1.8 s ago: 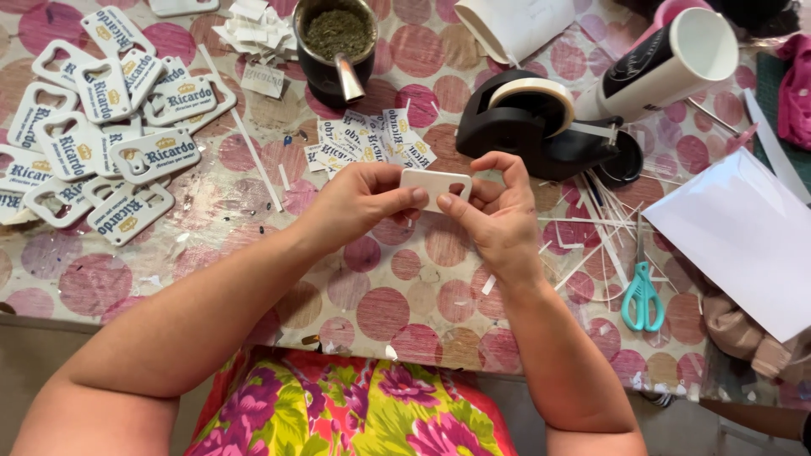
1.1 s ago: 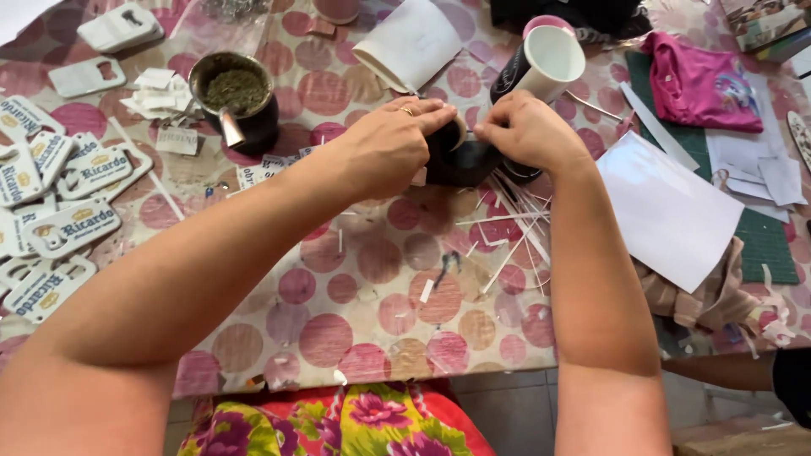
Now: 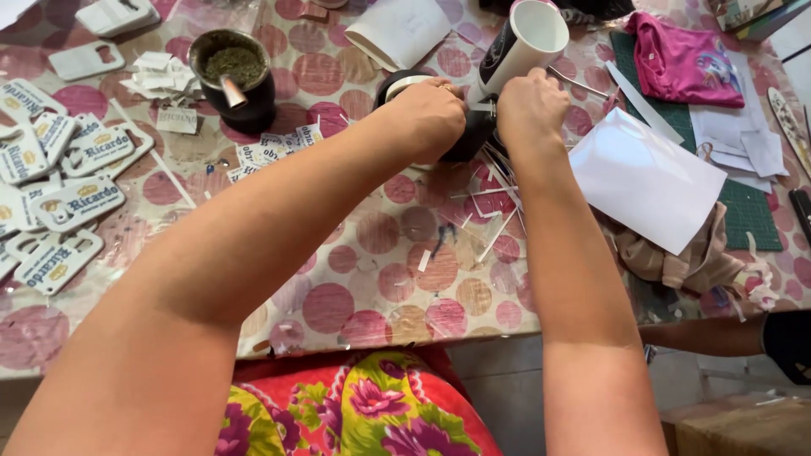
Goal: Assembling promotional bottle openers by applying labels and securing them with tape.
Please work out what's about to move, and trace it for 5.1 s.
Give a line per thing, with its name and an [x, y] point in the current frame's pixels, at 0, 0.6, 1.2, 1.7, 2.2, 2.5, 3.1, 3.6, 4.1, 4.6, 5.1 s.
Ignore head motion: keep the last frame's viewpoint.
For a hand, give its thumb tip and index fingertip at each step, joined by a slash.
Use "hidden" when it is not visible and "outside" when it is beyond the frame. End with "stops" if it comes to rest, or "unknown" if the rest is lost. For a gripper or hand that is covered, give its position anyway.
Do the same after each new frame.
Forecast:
white bottle opener: [422, 165] [423, 164] [454, 146] [352, 146] [348, 148] [347, 162] [362, 176] [364, 177] [354, 167] [354, 166] [352, 160]
small piece of tape: hidden hidden [518, 112] [370, 166] [376, 158] [419, 133] [402, 146] [400, 146] [380, 162] [373, 177] [392, 184]
left hand: [440, 143]/[443, 137] [441, 136]/[443, 134] [449, 144]/[443, 142] [346, 155]/[346, 157] [342, 159]/[341, 161] [336, 165]/[336, 171] [348, 181]/[352, 186] [343, 183]/[350, 179] [336, 176]/[341, 169] stops
right hand: [518, 109]/[520, 100] [509, 97]/[516, 106] [530, 112]/[528, 107] [370, 160]/[372, 154] [379, 159]/[378, 163] [399, 154]/[425, 127] [371, 178]/[416, 136] [372, 178]/[415, 136] [385, 167]/[385, 154] [372, 173]/[376, 169] [372, 170]/[383, 170]

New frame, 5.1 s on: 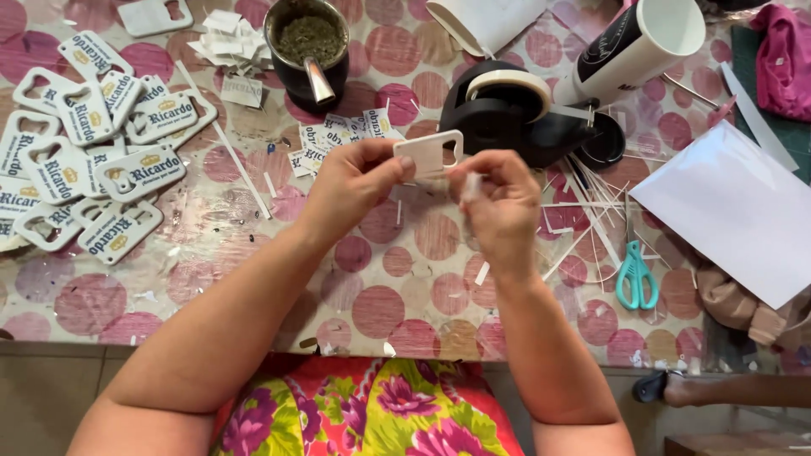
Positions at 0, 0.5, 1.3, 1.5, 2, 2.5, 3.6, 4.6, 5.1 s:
white bottle opener: [428, 153] [427, 153] [437, 157] [438, 158] [425, 147] [428, 162] [360, 195] [106, 67] [105, 63]
small piece of tape: [471, 187] [454, 185] [442, 164] [438, 160] [421, 144] [423, 142] hidden hidden hidden
left hand: [408, 165]/[411, 155] [411, 163]/[410, 152] [419, 174]/[421, 159] [418, 174]/[423, 160] [407, 164]/[409, 155] [406, 168]/[409, 168] [347, 232]/[346, 227] [147, 116]/[103, 93] [120, 105]/[83, 61]
right hand: [452, 169]/[463, 170] [441, 179]/[435, 174] [441, 169]/[430, 181] [439, 167]/[430, 181] [422, 174]/[432, 196] [420, 186]/[419, 180] [432, 205]/[437, 163] [433, 191]/[435, 165] [433, 191]/[435, 168]

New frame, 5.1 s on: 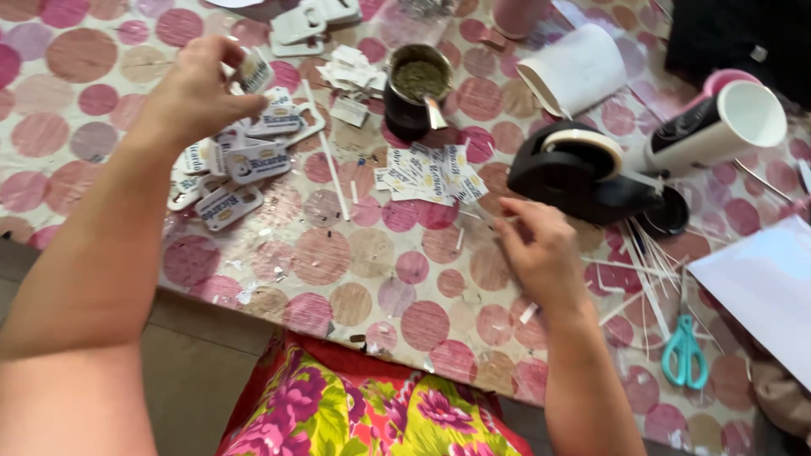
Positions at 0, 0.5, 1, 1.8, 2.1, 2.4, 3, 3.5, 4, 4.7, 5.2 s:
white bottle opener: [251, 71] [343, 204] [379, 214] [481, 199] [476, 200] [478, 202] [482, 201] [480, 204] stops
small printed paper label: hidden [449, 161] [455, 169] [499, 192] [478, 197] [476, 197] hidden hidden [467, 195] stops
left hand: [259, 105]/[242, 68] [333, 226]/[339, 183] [375, 216]/[379, 193] [467, 211]/[482, 165] [468, 213]/[475, 177] [466, 208]/[476, 182] [467, 210]/[474, 191] [465, 210]/[469, 189] [453, 204]/[463, 187] [452, 201]/[462, 188] [441, 180]/[464, 191]
right hand: [495, 224]/[501, 204] [429, 202]/[425, 174] [439, 199]/[440, 190] [519, 194]/[526, 182] [491, 203]/[501, 193] [498, 198]/[515, 182] [488, 217]/[514, 187] [480, 218]/[500, 188] [476, 209]/[498, 179] [484, 202]/[499, 178] [479, 206]/[496, 182]

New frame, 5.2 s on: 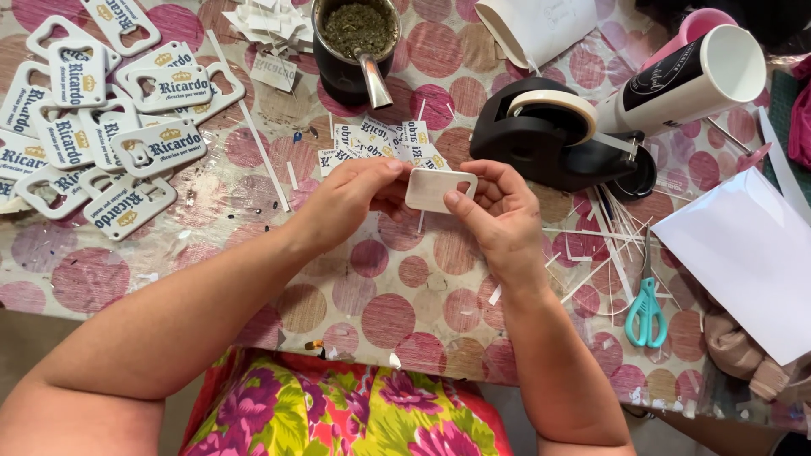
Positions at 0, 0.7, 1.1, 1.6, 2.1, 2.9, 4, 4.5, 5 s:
white bottle opener: [441, 191] [442, 192] [442, 194] [440, 193] [441, 194] [441, 194] [441, 193] [443, 195] [544, 179]
left hand: [399, 166]/[427, 175] [413, 197]/[429, 181] [413, 197]/[427, 183] [414, 193]/[424, 183] [413, 194]/[425, 182] [414, 195]/[426, 184] [415, 196]/[426, 182] [428, 196]/[430, 199] [542, 170]/[519, 172]
right hand: [445, 194]/[463, 163] [445, 195]/[464, 165] [444, 195]/[463, 165] [471, 179]/[470, 163] [447, 194]/[461, 166] [445, 194]/[460, 168] [445, 194]/[461, 167] [448, 200]/[465, 166] [614, 127]/[629, 155]

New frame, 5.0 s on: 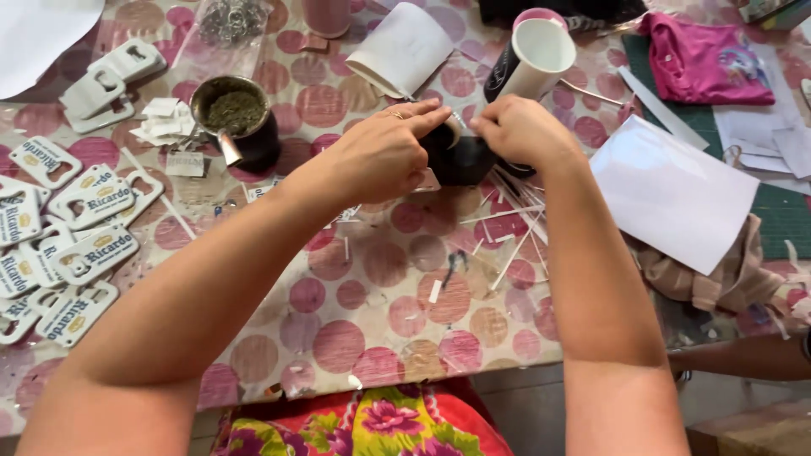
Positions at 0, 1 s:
white bottle opener: [427, 180] [462, 150]
small piece of tape: [461, 123] [535, 131]
left hand: [420, 173]/[407, 181] [440, 154]/[444, 160]
right hand: [474, 121]/[496, 139] [542, 144]/[550, 113]

